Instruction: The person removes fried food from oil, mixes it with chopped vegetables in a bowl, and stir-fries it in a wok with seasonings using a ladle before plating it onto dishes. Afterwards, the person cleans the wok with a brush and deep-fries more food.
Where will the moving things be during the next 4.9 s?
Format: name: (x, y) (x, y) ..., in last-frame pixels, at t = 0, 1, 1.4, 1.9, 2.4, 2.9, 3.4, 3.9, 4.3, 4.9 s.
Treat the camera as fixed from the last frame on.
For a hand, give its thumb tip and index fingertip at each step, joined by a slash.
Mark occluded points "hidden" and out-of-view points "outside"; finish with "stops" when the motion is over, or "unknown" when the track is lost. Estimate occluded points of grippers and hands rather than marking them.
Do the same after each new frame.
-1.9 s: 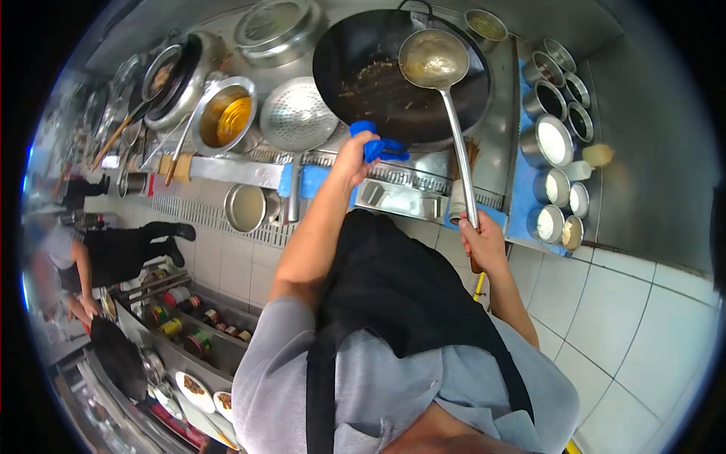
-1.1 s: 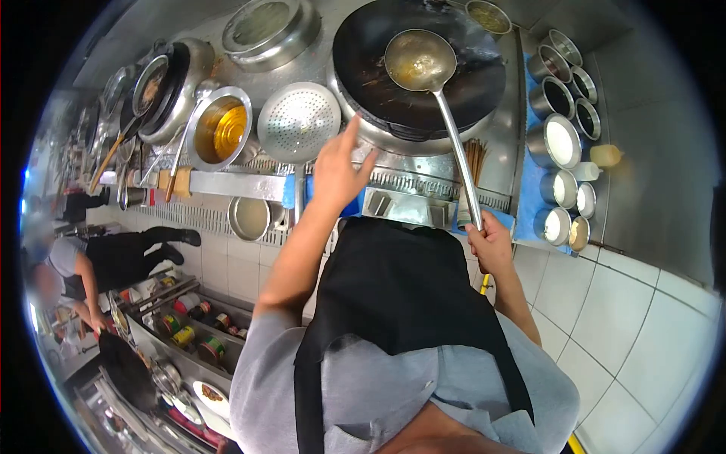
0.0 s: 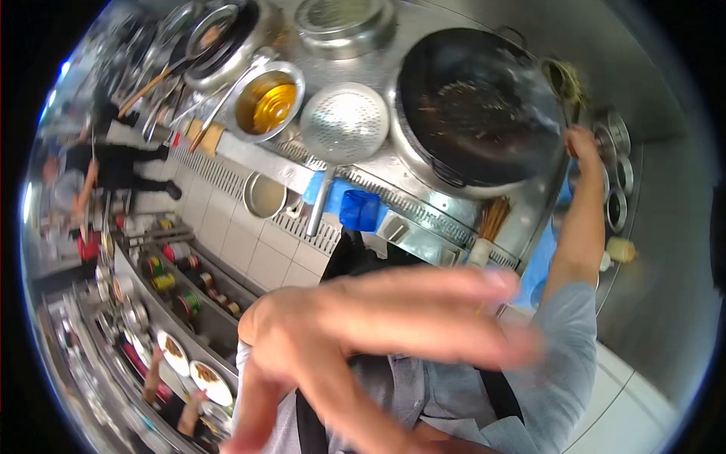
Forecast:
steel ladle with wooden grip: (564, 104) (311, 27) (398, 63) (495, 133) (487, 138) (323, 26) (360, 32) (512, 137) (521, 266) (512, 253)
dark blue cloth: (360, 210) (360, 210) (360, 210) (360, 210) (360, 210) (360, 210) (360, 210) (363, 211) (386, 203) (441, 176)
bamboo wok brush: (489, 230) (489, 230) (489, 230) (489, 230) (489, 230) (489, 230) (489, 230) (489, 230) (489, 230) (538, 221)
perforated steel skimmer: (344, 124) (344, 124) (344, 124) (344, 124) (344, 124) (338, 132) (340, 143) stops
left hand: (224, 427)/(425, 406) (265, 235)/(267, 210) (336, 255)/(342, 242) (429, 278)/(430, 265) (378, 246)/(382, 246) (300, 222)/(305, 221) (311, 221)/(303, 197) (362, 218)/(359, 207) (385, 201)/(392, 192) (443, 167)/(444, 165)
right hand: (567, 134)/(566, 127) (322, 43)/(325, 45) (404, 130)/(403, 126) (484, 216)/(499, 185) (489, 236)/(505, 204) (331, 54)/(335, 50) (378, 86)/(374, 82) (484, 242)/(504, 212) (489, 326)/(509, 311) (503, 263)/(532, 238)

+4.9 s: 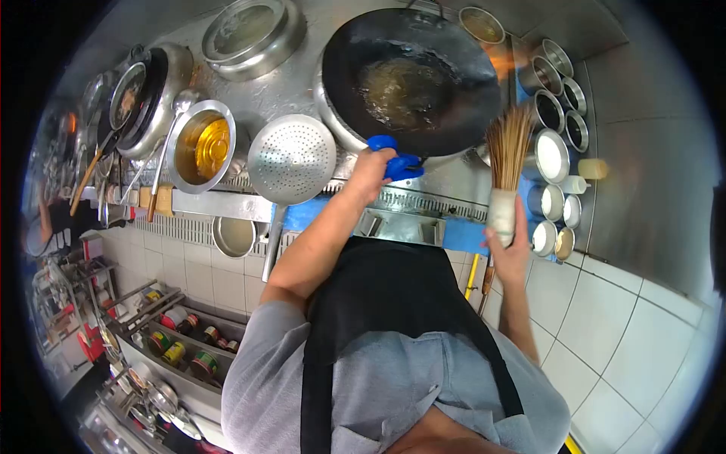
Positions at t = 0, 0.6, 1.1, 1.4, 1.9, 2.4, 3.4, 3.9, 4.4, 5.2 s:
black wok: (411, 82) (409, 82) (409, 82) (409, 82) (409, 82) (409, 82) (412, 81) (416, 83) (409, 97) (474, 78)
steel ladle with wooden grip: (490, 255) (490, 255) (490, 255) (490, 255) (490, 255) (490, 255) (490, 255) (490, 255) (508, 214) (504, 161)
dark blue cloth: (396, 160) (320, 206) (325, 213) (330, 218) (349, 221) (359, 217) (395, 162) (390, 156) (394, 182) (408, 148)
bamboo wok brush: (506, 173) (422, 102) (443, 70) (429, 112) (386, 120) (384, 107) (385, 75) (497, 144) (465, 201) (465, 201)
left hand: (395, 151)/(396, 149) (310, 189)/(320, 187) (314, 201)/(321, 195) (317, 203)/(324, 199) (333, 206)/(341, 203) (343, 198)/(353, 196) (396, 152)/(397, 152) (396, 149)/(392, 148) (402, 180)/(403, 179) (434, 160)/(423, 124)
right hand: (485, 226)/(505, 193) (437, 122)/(436, 97) (449, 103)/(453, 79) (455, 136)/(453, 109) (420, 150)/(415, 116) (404, 123)/(396, 96) (398, 111)/(403, 94) (493, 197)/(512, 173) (491, 265)/(501, 256) (488, 247)/(491, 239)

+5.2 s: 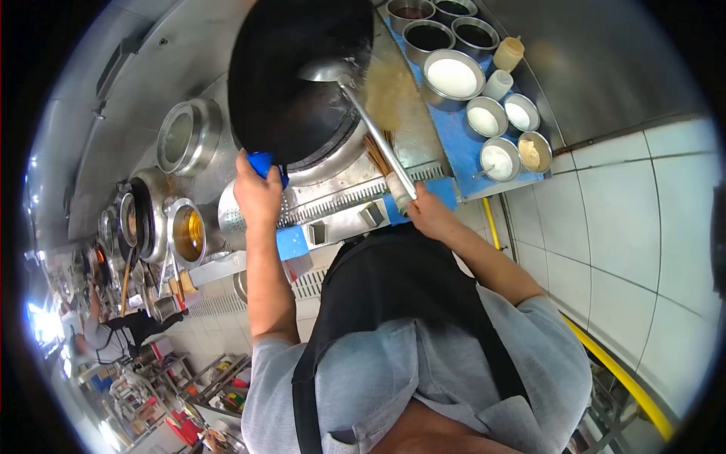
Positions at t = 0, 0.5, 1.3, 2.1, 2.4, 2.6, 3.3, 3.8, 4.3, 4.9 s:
black wok: (299, 74) (284, 103) stops
steel ladle with wooden grip: (363, 116) (425, 139) (408, 174) stops
dark blue cloth: (267, 167) (276, 179) (330, 222) (323, 233) stops
steel ladle with wooden grip: (170, 255) (170, 255) (170, 255) (170, 255) (170, 255) (170, 255) (169, 253) (144, 259) (100, 250) (114, 255)
mesh strainer with wooden handle: (128, 219) (128, 219) (128, 219) (128, 219) (128, 219) (128, 219) (128, 219) (123, 233) (96, 236) (92, 250)
piece of fried meat: (132, 223) (132, 223) (132, 223) (132, 223) (132, 223) (132, 223) (132, 223) (127, 230) (96, 224) (95, 232)
left hand: (270, 166)/(244, 151) (269, 175)/(267, 172) (324, 227)/(300, 212) (301, 387)/(302, 388) (289, 390)/(291, 388) (271, 392)/(274, 390) (133, 337)/(140, 327) (123, 300)/(124, 296) (116, 310)/(115, 302) (120, 315)/(118, 305)
right hand: (409, 202)/(415, 193) (445, 230)/(449, 223) (402, 214)/(401, 209) (313, 302)/(313, 299) (240, 333)/(242, 329) (212, 322)/(216, 318) (176, 297)/(179, 287) (149, 302)/(151, 292) (108, 296)/(106, 285) (119, 300)/(118, 287)

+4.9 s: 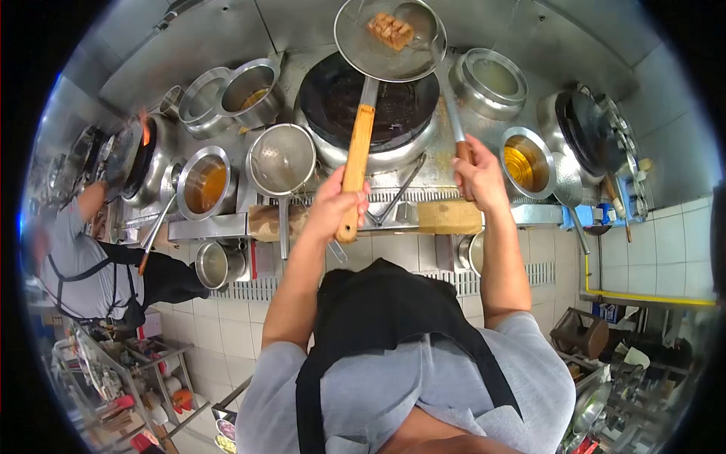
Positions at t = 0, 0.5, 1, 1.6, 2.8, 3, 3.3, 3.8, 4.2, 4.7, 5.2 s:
steel ladle with wooden grip: (447, 91) (398, 96) (407, 81) (295, 119) outside outside outside outside (510, 382) (510, 233) (539, 272)
mesh strainer with wooden handle: (389, 36) (379, 78) (363, 61) (286, 59) (253, 93) (253, 93) (253, 93) (253, 93) (253, 93) (253, 93) hidden
piece of fried meat: (390, 31) (389, 56) (354, 72) (340, 74) (548, 432) outside outside outside stops
left hand: (363, 198)/(365, 173) (328, 200)/(336, 184) (300, 193)/(309, 176) (255, 188)/(258, 173) (301, 143)/(310, 130) (425, 280)/(437, 265) (454, 425)/(468, 420) (431, 424)/(444, 421) (420, 357)/(433, 345) (438, 282)/(448, 273) (529, 329)/(536, 324)
right hand: (452, 159)/(457, 138) (402, 175)/(411, 150) (394, 186)/(420, 152) (327, 180)/(325, 162) outside outside outside outside (444, 405)/(469, 387) (461, 263)/(470, 244) (496, 438)/(491, 433)

